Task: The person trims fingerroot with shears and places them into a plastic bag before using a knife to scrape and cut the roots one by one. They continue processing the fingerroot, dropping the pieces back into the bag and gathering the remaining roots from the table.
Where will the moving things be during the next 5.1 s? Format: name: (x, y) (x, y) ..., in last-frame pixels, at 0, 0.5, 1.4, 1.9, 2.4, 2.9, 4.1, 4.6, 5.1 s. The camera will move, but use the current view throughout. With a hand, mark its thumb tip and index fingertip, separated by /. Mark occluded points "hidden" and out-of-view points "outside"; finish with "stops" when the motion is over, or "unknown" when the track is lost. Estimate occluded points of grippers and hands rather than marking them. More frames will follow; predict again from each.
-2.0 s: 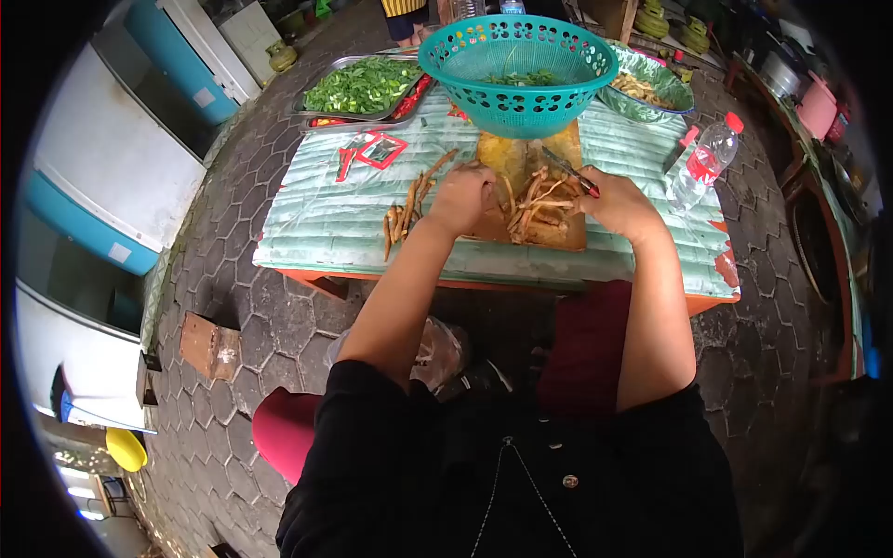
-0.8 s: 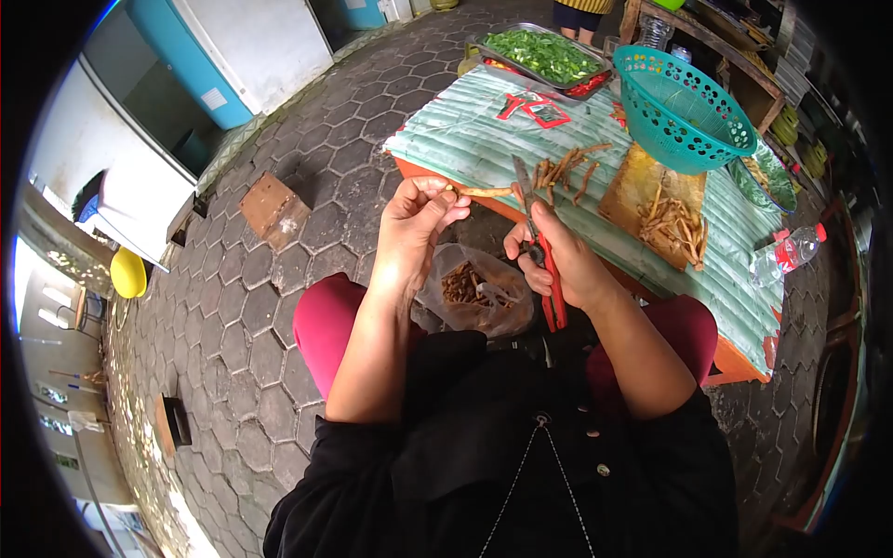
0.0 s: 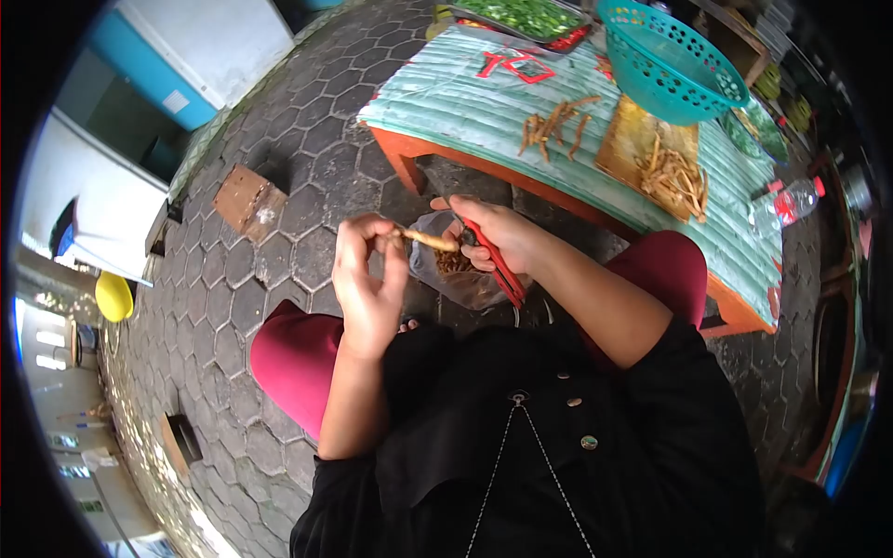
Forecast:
red-handled knife: (481, 243) (437, 244) (434, 225) (438, 236) (447, 251) (421, 224) (534, 121) (447, 211) (415, 224)
single fingerroot: (427, 240) (400, 270) (397, 251) (396, 258) (363, 233) (368, 275) (422, 262) (442, 242) (411, 238)
left hand: (393, 240)/(387, 229) (409, 239)/(422, 243) (405, 242)/(411, 236) (403, 244)/(410, 244) (370, 230)/(368, 231) (359, 224)/(362, 225) (398, 212)/(416, 201) (424, 222)/(425, 203) (392, 217)/(402, 196)
right hand: (458, 201)/(443, 211) (427, 196)/(381, 222) (426, 224)/(405, 210) (424, 231)/(406, 218) (428, 213)/(414, 209) (415, 235)/(404, 210) (521, 131)/(521, 124) (445, 220)/(442, 201) (424, 232)/(407, 186)

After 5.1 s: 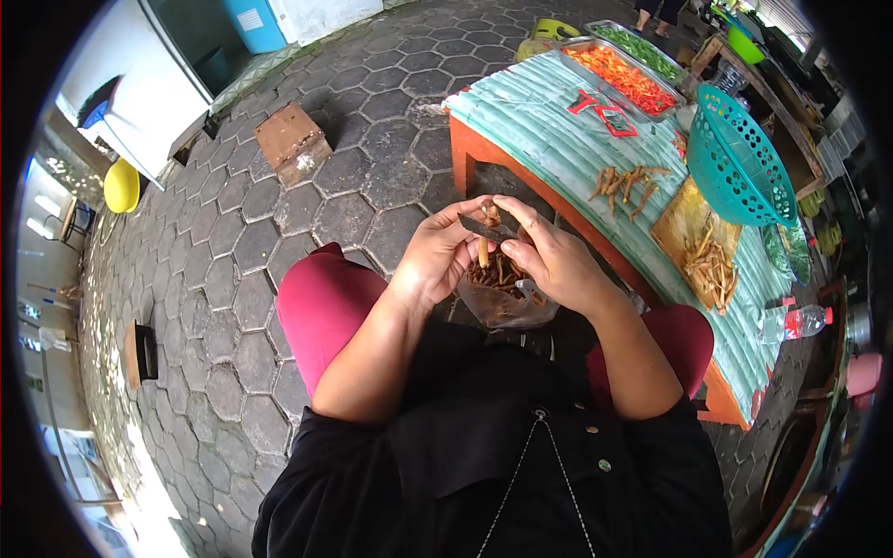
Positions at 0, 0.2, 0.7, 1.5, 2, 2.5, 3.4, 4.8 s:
red-handled knife: (502, 236) (496, 230) (494, 234) (507, 245) (516, 255) (551, 257) (515, 242) (517, 246)
single fingerroot: (484, 246) (479, 248) (476, 252) (480, 241) (490, 233) (494, 231) (506, 267) (500, 271)
left hand: (475, 218)/(488, 201) (474, 224)/(487, 204) (479, 226)/(490, 213) (489, 238)/(493, 242) (504, 249)/(512, 249) (509, 241)/(523, 228) (501, 238)/(513, 221) (505, 245)/(519, 242)
right hand: (508, 247)/(508, 196) (511, 246)/(502, 198) (506, 246)/(503, 206) (508, 247)/(504, 232) (518, 250)/(511, 240) (549, 226)/(527, 227) (524, 257)/(521, 215) (530, 260)/(526, 225)

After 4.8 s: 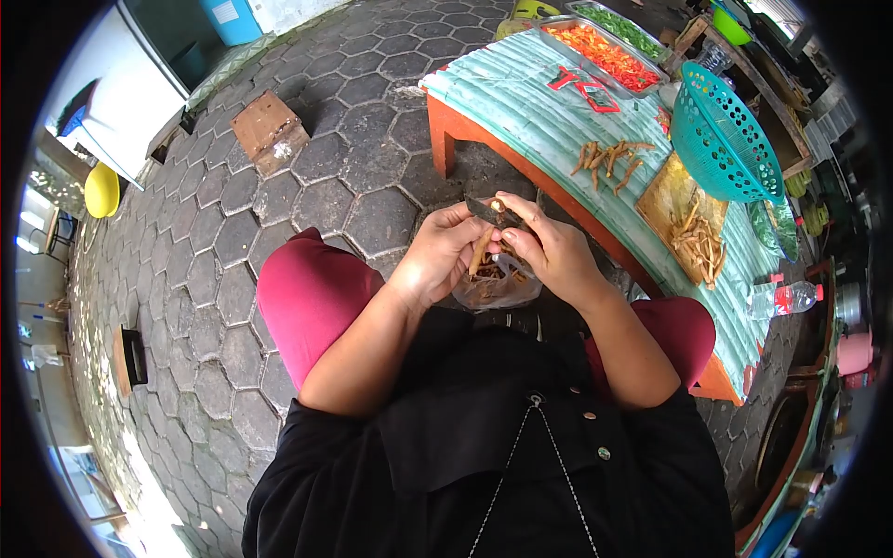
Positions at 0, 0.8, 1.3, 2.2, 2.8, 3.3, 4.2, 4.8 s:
red-handled knife: (498, 220) (516, 224) (495, 228) (497, 235) (516, 234) (497, 234) stops
single fingerroot: (481, 247) (478, 247) (476, 242) (492, 242) (477, 246) (485, 256) (492, 232) (488, 250)

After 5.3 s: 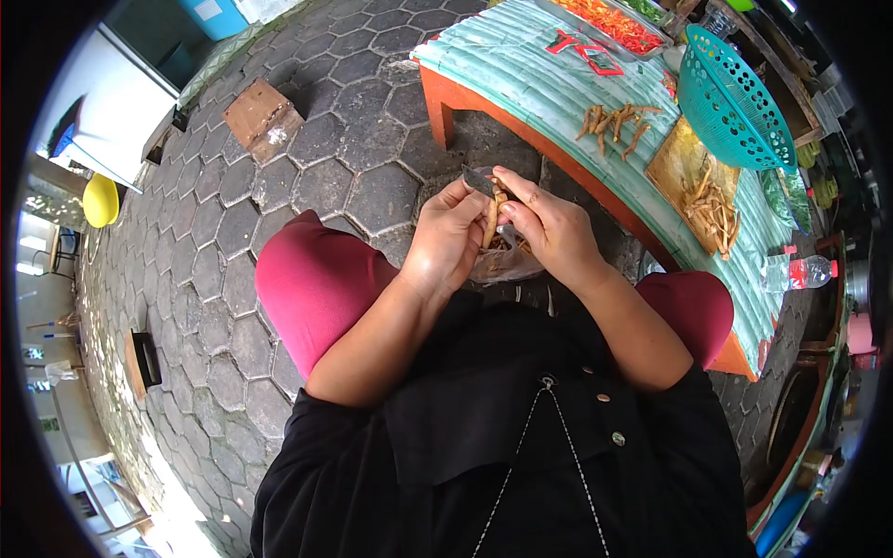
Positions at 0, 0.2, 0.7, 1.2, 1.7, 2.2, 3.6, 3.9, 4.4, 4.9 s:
red-handled knife: (500, 193) (511, 197) (505, 193) (503, 192) (504, 192) (521, 189) (512, 187) (509, 193) (497, 190) (504, 194)
single fingerroot: (491, 220) (502, 223) (496, 212) (498, 207) (500, 206) (497, 191) (482, 185) (470, 213) stops
left hand: (483, 192)/(489, 195) (489, 191)/(499, 184) (494, 192)/(504, 177) (499, 202)/(503, 195) (501, 204)/(502, 200) (495, 194)/(497, 177) (473, 180)/(489, 170) (462, 178)/(479, 166) (477, 182)/(492, 171) (470, 178)/(487, 179)
right hand: (512, 207)/(505, 169) (515, 201)/(506, 169) (515, 211)/(512, 162) (515, 209)/(509, 178) (519, 203)/(515, 184) (524, 193)/(515, 161) (522, 200)/(510, 159) (517, 209)/(508, 160) (512, 205)/(501, 157) (511, 204)/(497, 172)

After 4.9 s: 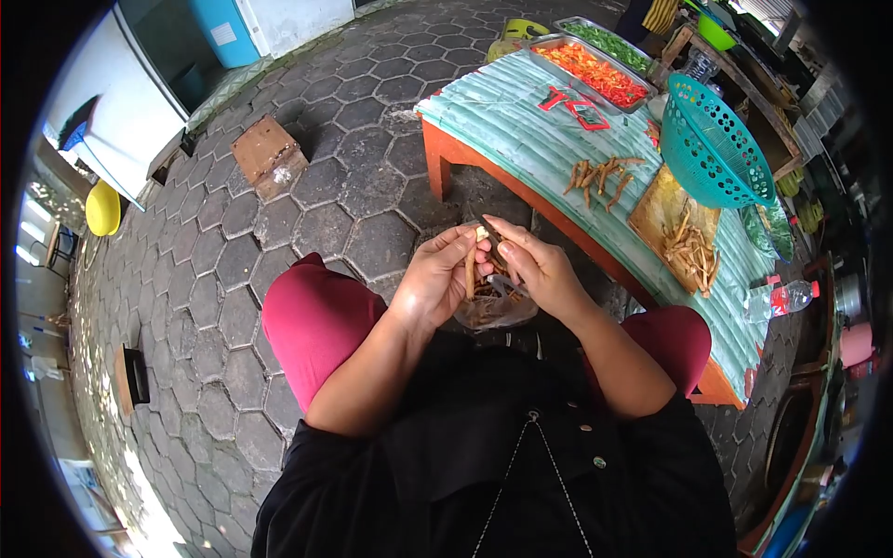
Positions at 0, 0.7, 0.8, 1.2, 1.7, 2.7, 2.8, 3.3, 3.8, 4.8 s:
red-handled knife: (497, 247) (488, 243) (488, 243) (490, 225) (496, 243) (733, 236) (738, 252) (727, 245) (771, 241) (564, 210)
single fingerroot: (472, 265) (460, 273) (458, 274) (465, 239) (458, 228) (542, 171) (551, 173) (556, 169) (546, 163) hidden
forked fingerroot: hidden hidden hidden hidden hidden hidden hidden (705, 268) (756, 210) (503, 196)
left hand: (468, 231)/(483, 233) (469, 237)/(474, 242) (470, 237)/(475, 243) (482, 235)/(487, 241) (477, 214)/(489, 207) (578, 152)/(581, 149) (580, 155)/(584, 152) (609, 173)/(610, 163) (604, 169)/(612, 161) (491, 173)/(508, 170)
right hand: (503, 256)/(491, 227) (502, 255)/(491, 222) (504, 255)/(491, 224) (505, 241)/(495, 225) (498, 262)/(499, 232) (724, 256)/(728, 253) (729, 263)/(735, 265) (718, 261)/(725, 258) (758, 233)/(765, 236) (538, 217)/(558, 168)

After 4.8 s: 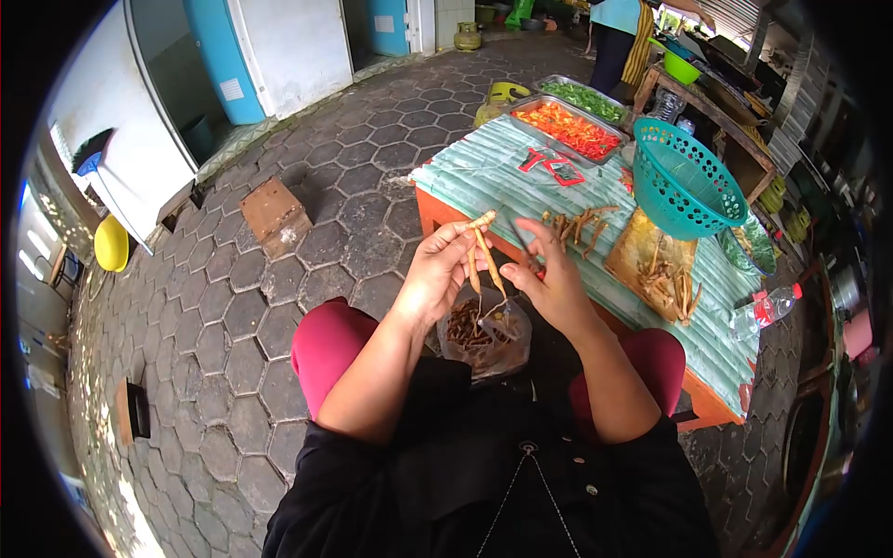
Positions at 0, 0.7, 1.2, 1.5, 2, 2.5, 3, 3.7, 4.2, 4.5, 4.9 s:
red-handled knife: (530, 258) (465, 242) (489, 291) (509, 309) (478, 280) (477, 273) (493, 255) (507, 258) (482, 254) (463, 255) (469, 255)
forked fingerroot: (480, 251) (453, 271) (461, 265) (486, 279) (451, 273) (439, 255) (458, 272) (476, 266) (454, 267) (454, 260) (462, 263)
left hand: (470, 232)/(484, 229) (448, 244)/(449, 241) (464, 265)/(460, 263) (492, 287)/(489, 279) (447, 254)/(447, 240) (423, 231)/(419, 216) (450, 260)/(450, 244) (469, 275)/(470, 267) (453, 264)/(445, 264) (451, 261)/(452, 259) (456, 263)/(454, 262)
right hand: (509, 266)/(523, 223) (464, 261)/(467, 226) (479, 256)/(468, 257) (493, 259)/(484, 268) (474, 283)/(472, 258) (449, 284)/(447, 286) (472, 261)/(473, 259) (488, 264)/(494, 261) (476, 265)/(475, 229) (467, 266)/(459, 241) (472, 271)/(465, 244)

